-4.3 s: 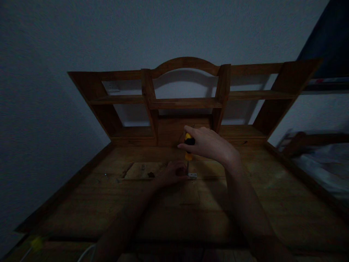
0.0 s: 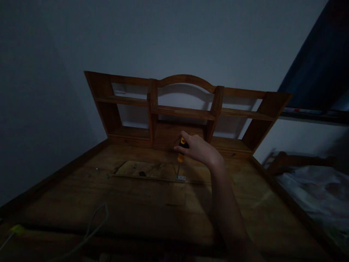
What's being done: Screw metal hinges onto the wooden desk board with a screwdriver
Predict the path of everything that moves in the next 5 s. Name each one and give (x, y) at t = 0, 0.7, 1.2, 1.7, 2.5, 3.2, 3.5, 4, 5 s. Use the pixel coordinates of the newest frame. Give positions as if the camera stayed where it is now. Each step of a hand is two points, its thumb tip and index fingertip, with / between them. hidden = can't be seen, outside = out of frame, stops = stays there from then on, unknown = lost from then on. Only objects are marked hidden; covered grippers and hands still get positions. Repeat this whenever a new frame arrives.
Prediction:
right hand: (177, 148)/(181, 142) (178, 148)/(179, 141) (180, 150)/(177, 141) (179, 148)/(174, 141) (180, 147)/(174, 135) (175, 146)/(177, 140) (177, 148)/(175, 136) (174, 147)/(178, 141) (173, 147)/(178, 141)

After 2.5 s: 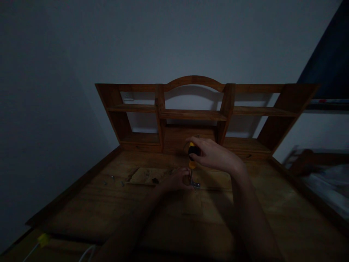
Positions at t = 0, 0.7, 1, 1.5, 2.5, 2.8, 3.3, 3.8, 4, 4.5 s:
right hand: (193, 154)/(186, 141) (188, 153)/(189, 147) (190, 155)/(186, 142) (187, 154)/(190, 147) (186, 154)/(190, 147) (187, 155)/(190, 146) (189, 154)/(188, 143) (187, 153)/(190, 145) (189, 152)/(192, 146) (186, 150)/(190, 146)

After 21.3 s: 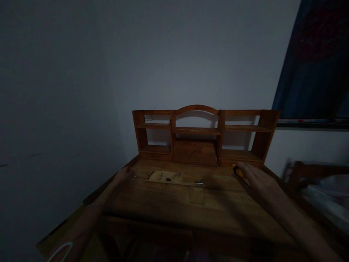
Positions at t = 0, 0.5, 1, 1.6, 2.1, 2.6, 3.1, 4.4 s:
yellow and black screwdriver: (237, 171) (235, 173) (223, 166) (228, 167) (229, 169) (231, 170) (231, 170) (212, 148)
right hand: (241, 176)/(236, 165) (240, 179)/(233, 170) (222, 168)/(223, 162) (225, 168)/(230, 163) (225, 168)/(231, 165) (227, 169)/(233, 165) (227, 169)/(233, 164) (211, 148)/(212, 143)

